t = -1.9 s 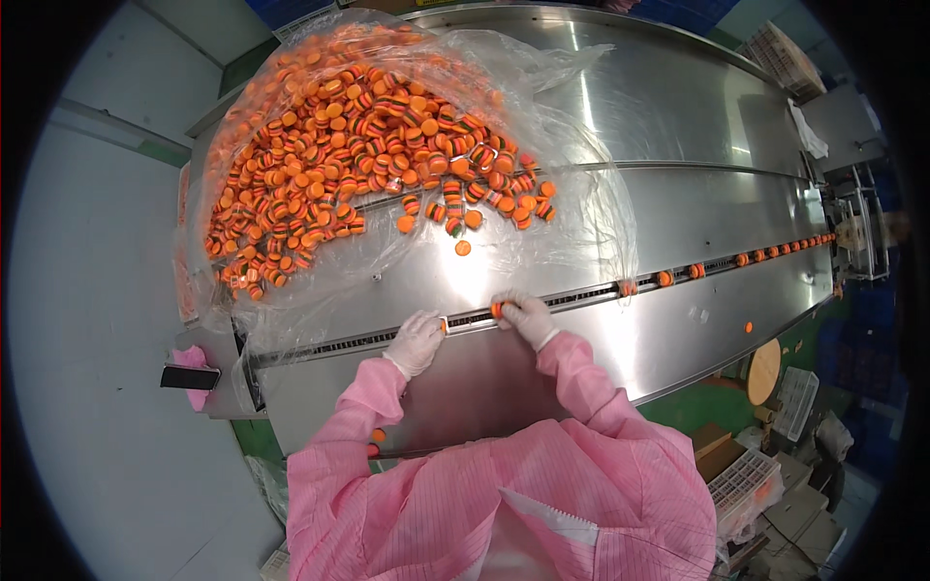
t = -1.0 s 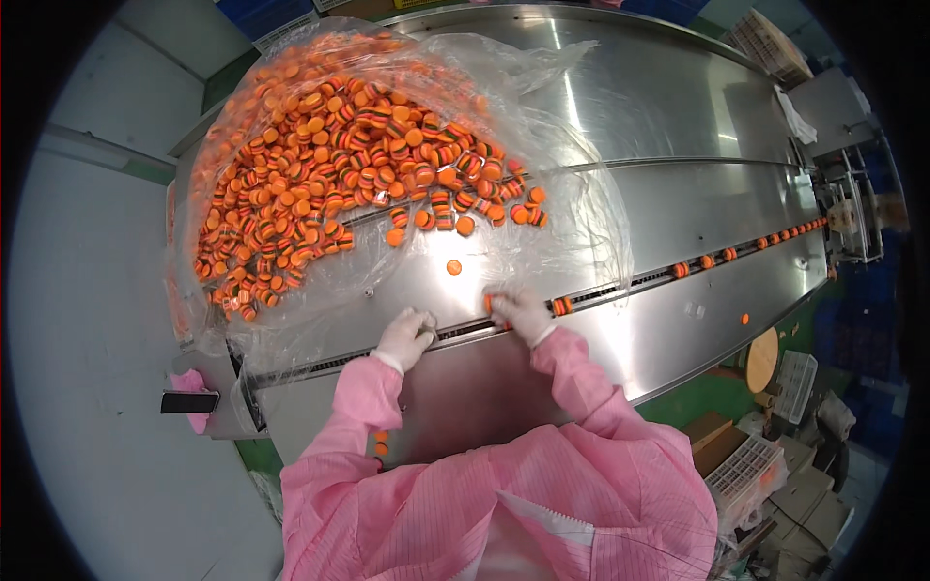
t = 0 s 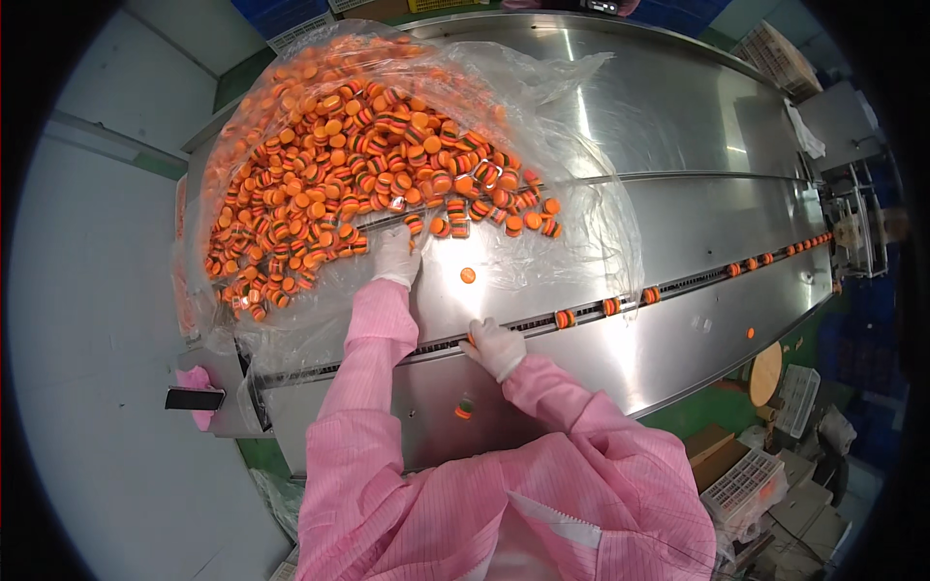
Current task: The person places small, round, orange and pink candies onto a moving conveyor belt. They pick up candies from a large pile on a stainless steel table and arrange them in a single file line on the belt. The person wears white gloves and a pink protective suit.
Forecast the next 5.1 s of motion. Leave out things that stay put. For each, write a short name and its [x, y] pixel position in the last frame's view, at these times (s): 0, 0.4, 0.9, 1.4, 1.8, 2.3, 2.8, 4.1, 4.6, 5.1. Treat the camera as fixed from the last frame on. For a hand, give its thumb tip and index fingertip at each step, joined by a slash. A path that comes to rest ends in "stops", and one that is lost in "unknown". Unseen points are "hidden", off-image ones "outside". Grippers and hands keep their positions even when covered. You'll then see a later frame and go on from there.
orange burger candy: [474, 338] [598, 304] [598, 304] [598, 304] [598, 304] [598, 304] [598, 304] hidden hidden hidden
orange burger candy: [427, 285] [450, 346] [640, 301] [640, 301] [640, 301] [640, 301] [640, 301] hidden hidden hidden
orange burger candy: [513, 225] [511, 220] [436, 349] [490, 338] [490, 338] [490, 338] [490, 338] hidden hidden hidden
orange burger candy: [414, 224] [414, 224] [419, 290] [425, 353] [426, 351] [426, 351] hidden hidden hidden hidden
orange burger candy: hidden hidden [460, 227] [474, 274] [486, 315] [526, 329] [526, 329] hidden hidden hidden
orange burger candy: hidden hidden hidden [551, 228] [551, 228] [553, 223] [502, 304] hidden hidden hidden
orange burger candy: hidden hidden hidden hidden hidden hidden hidden hidden [396, 309] [427, 350]
orange burger candy: hidden hidden hidden hidden hidden hidden hidden [473, 259] [468, 257] [474, 342]
left hand: [416, 248]/[407, 237] [442, 361]/[444, 349] [420, 238]/[421, 221] [435, 353]/[418, 343] [430, 274]/[428, 263] [440, 303]/[444, 296] [448, 265]/[451, 248] [361, 239]/[364, 222] [406, 314]/[399, 308] [375, 272]/[364, 263]
right hand: [466, 342]/[477, 332] [512, 229]/[509, 221] [435, 349]/[440, 344] [458, 247]/[457, 230] [483, 318]/[480, 315] [544, 235]/[545, 220] [501, 307]/[506, 296] [443, 351]/[437, 339] [473, 258]/[478, 247] [499, 345]/[498, 340]

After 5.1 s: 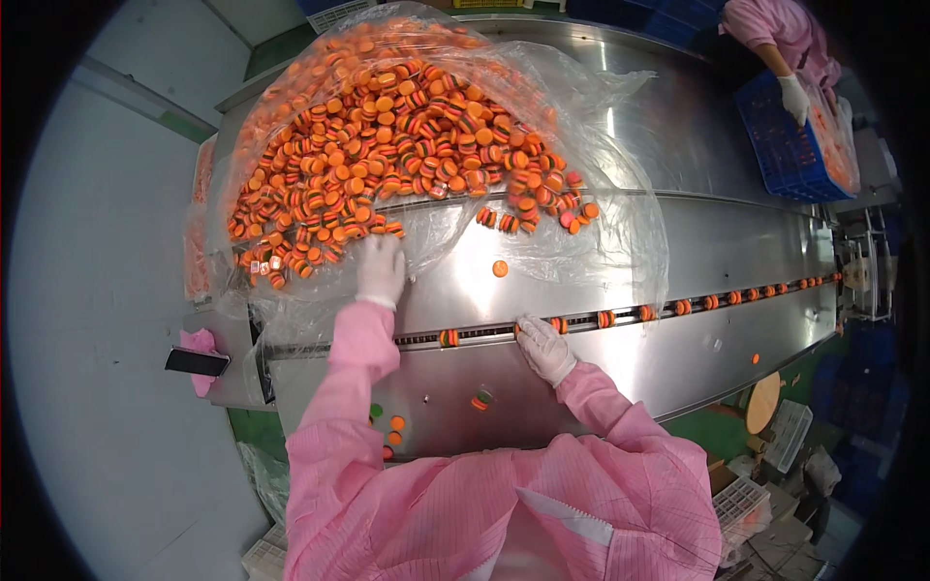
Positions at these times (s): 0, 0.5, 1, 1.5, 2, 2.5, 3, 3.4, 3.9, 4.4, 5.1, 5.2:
orange burger candy: [519, 330] [666, 296] [666, 296] [666, 296] [666, 296] hidden hidden hidden hidden hidden hidden hidden
orange burger candy: [529, 221] [531, 229] [507, 329] [548, 325] [592, 321] [592, 321] hidden hidden hidden hidden hidden hidden
orange burger candy: hidden hidden [497, 233] [448, 303] [430, 341] hidden hidden hidden hidden hidden hidden hidden
orange burger candy: hidden hidden [524, 234] [499, 270] [485, 336] [485, 336] hidden hidden hidden hidden hidden hidden
orange burger candy: hidden hidden hidden hidden [379, 224] [371, 220] [421, 356] [413, 346] [457, 337] [457, 337] hidden hidden
orange burger candy: hidden hidden hidden hidden hidden [512, 206] [501, 227] [490, 247] [515, 330] [515, 330] hidden hidden
orange burger candy: hidden hidden hidden hidden hidden hidden [382, 235] [382, 235] [402, 290] [421, 340] [470, 337] hidden
orange burger candy: hidden hidden hidden hidden hidden hidden hidden hidden hidden hidden [397, 287] [414, 344]
orange burger candy: hidden hidden hidden hidden hidden hidden hidden hidden hidden hidden [504, 284] [456, 338]
left hand: [405, 255]/[395, 244] [438, 335]/[446, 328] [482, 271]/[486, 260] [444, 310]/[450, 298] [419, 304]/[412, 292] [399, 239]/[392, 227] [418, 360]/[422, 343] [410, 351]/[411, 337] [383, 254]/[392, 240] [419, 347]/[413, 334] [388, 289]/[387, 278] [409, 348]/[412, 339]
right hand: [521, 342]/[521, 336] [529, 238]/[532, 221] [501, 331]/[515, 319] [495, 279]/[498, 269] [479, 263]/[481, 238] [445, 343]/[442, 342] [497, 218]/[506, 189] [487, 246]/[496, 244] [506, 258]/[514, 244] [543, 206]/[540, 195] [503, 279]/[505, 275] [464, 343]/[462, 335]

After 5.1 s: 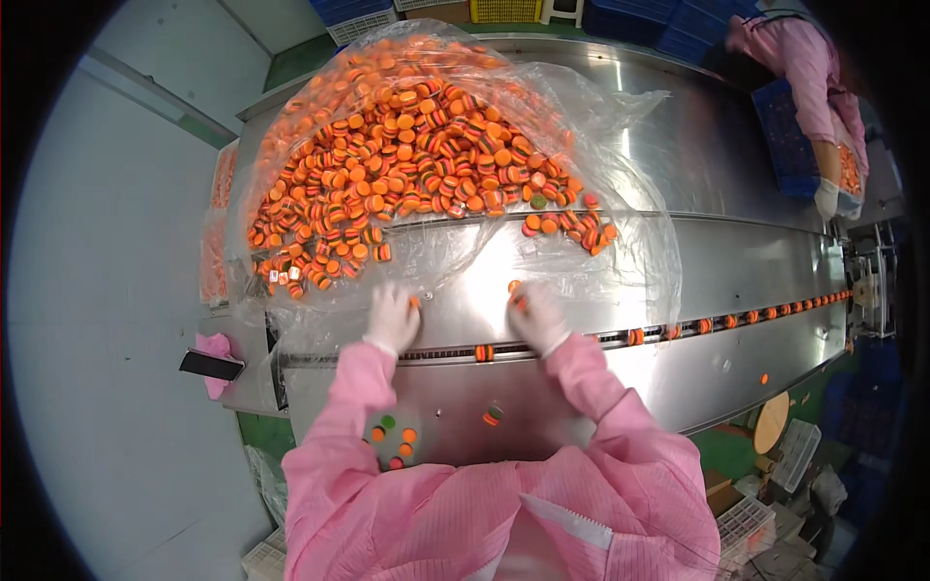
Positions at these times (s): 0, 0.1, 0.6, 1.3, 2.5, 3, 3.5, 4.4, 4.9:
orange burger candy: [414, 302] [428, 358] [437, 355] hidden hidden hidden hidden hidden hidden
orange burger candy: [519, 302] [470, 353] hidden hidden hidden hidden hidden hidden hidden
orange burger candy: hidden [385, 258] [385, 258] [451, 354] hidden hidden hidden hidden hidden
orange burger candy: hidden hidden hidden hidden [409, 252] [424, 266] [481, 348] hidden hidden
orange burger candy: hidden hidden hidden hidden hidden [391, 311] [409, 354] hidden hidden
orange burger candy: hidden hidden hidden hidden hidden hidden hidden [402, 356] [436, 355]
left hand: [405, 303]/[404, 293] [423, 362]/[426, 353] [362, 275]/[359, 258] [414, 373]/[413, 367] [393, 280]/[396, 267] [394, 311]/[387, 302] [401, 321]/[391, 313] [398, 360]/[397, 351] [375, 259]/[374, 246]
right hand: [518, 297]/[520, 293] [478, 359]/[476, 351] [412, 290]/[400, 275] [457, 363]/[452, 354] [427, 379]/[421, 359] [418, 276]/[423, 258] [477, 347]/[485, 337] [475, 342]/[484, 335] [578, 251]/[584, 246]

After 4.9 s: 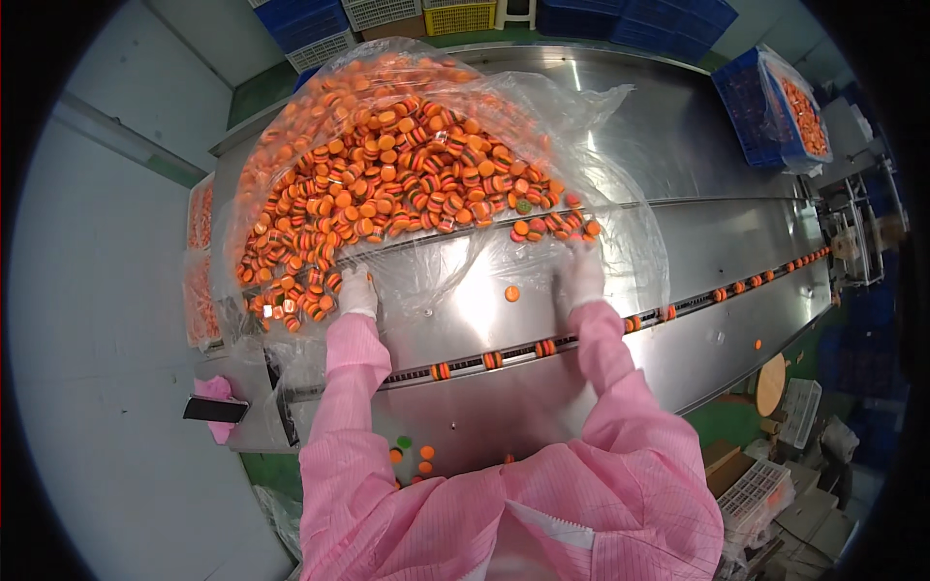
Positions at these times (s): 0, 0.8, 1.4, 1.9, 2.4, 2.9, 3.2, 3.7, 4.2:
orange burger candy: hidden [583, 215] [547, 345] [567, 342] hidden hidden hidden hidden hidden
orange burger candy: hidden hidden hidden hidden [403, 354] [426, 374] stops
orange burger candy: hidden hidden hidden hidden [547, 244] [572, 317] [591, 337] hidden hidden
orange burger candy: hidden hidden hidden hidden hidden [560, 236] [560, 236] [575, 283] [587, 331]
left hand: [368, 283]/[365, 271] [334, 304]/[327, 291] [410, 390]/[414, 372] [343, 314]/[339, 302] [399, 365]/[398, 350] [397, 358]/[396, 348] [316, 297]/[300, 286] [347, 305]/[342, 289] [459, 348]/[470, 336]
right hand: [566, 252]/[570, 246] [574, 237]/[572, 224] [544, 343]/[553, 337] [580, 228]/[579, 210] [544, 255]/[550, 235] [572, 311]/[566, 306] [591, 329]/[598, 325] [552, 239]/[557, 230] [590, 330]/[588, 321]

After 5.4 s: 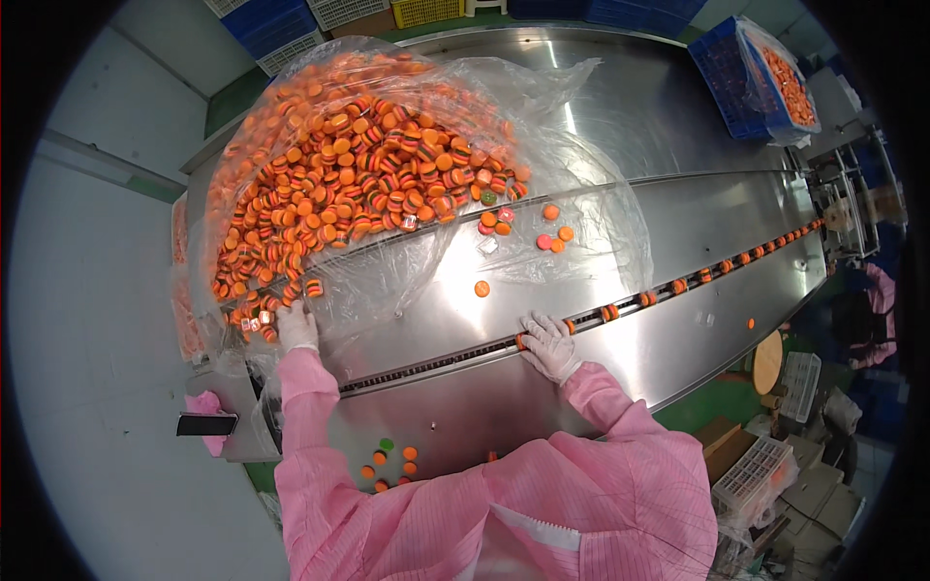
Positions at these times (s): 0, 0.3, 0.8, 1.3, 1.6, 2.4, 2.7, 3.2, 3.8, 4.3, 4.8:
orange burger candy: hidden hidden [387, 347] [432, 368] [465, 360] hidden hidden hidden hidden hidden hidden
orange burger candy: hidden [520, 189] [525, 332] [533, 337] hidden hidden hidden hidden hidden hidden hidden
orange burger candy: hidden hidden hidden hidden hidden [415, 343] [462, 357] hidden hidden hidden hidden
orange burger candy: hidden hidden hidden hidden hidden [446, 249] [446, 249] [443, 325] [474, 356] stops
orange burger candy: hidden hidden hidden hidden hidden hidden hidden [312, 302] [408, 376] [464, 359] [464, 359]
orange burger candy: hidden hidden hidden hidden hidden hidden hidden hidden hidden [456, 202] [456, 360]
orange burger candy: hidden hidden hidden hidden hidden hidden hidden hidden [331, 284] [331, 284] [361, 298]
left hand: [307, 318]/[299, 302] [328, 325]/[317, 310] [379, 351]/[384, 334] [429, 367]/[420, 362] [354, 288]/[342, 276] [415, 350]/[411, 340] [468, 372]/[465, 364] [325, 303]/[297, 294] [402, 377]/[415, 366] [381, 316]/[372, 312] [368, 300]/[360, 290]
right hand: [529, 349]/[526, 338] [522, 209]/[515, 193] [523, 334]/[518, 326] [512, 304]/[509, 287] [445, 225]/[444, 209] [504, 352]/[503, 344] [485, 306]/[487, 290] [444, 335]/[442, 323] [482, 259]/[475, 250] [459, 212]/[458, 205] [454, 360]/[460, 348]

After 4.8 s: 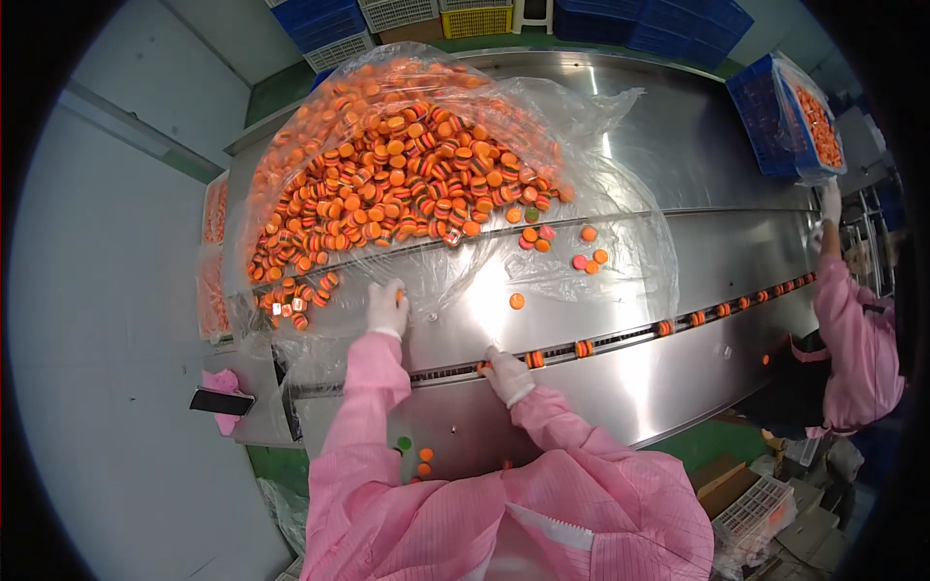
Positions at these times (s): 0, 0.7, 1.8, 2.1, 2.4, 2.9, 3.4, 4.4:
orange burger candy: [398, 296] [461, 373] hidden hidden hidden hidden hidden hidden
orange burger candy: hidden hidden hidden hidden [475, 348] [498, 366] [498, 366] hidden
left hand: [405, 299]/[398, 288] [464, 339]/[465, 331] [473, 386]/[468, 375] [459, 285]/[453, 271] [462, 268]/[458, 257] [452, 386]/[454, 382] [450, 247]/[463, 232] [440, 236]/[447, 224]
right hand: [482, 367]/[489, 356] [481, 259]/[481, 252] [507, 260]/[500, 250] [520, 255]/[517, 254] [477, 348]/[475, 342] [473, 282]/[468, 272] [458, 370]/[453, 361] [452, 389]/[449, 382]

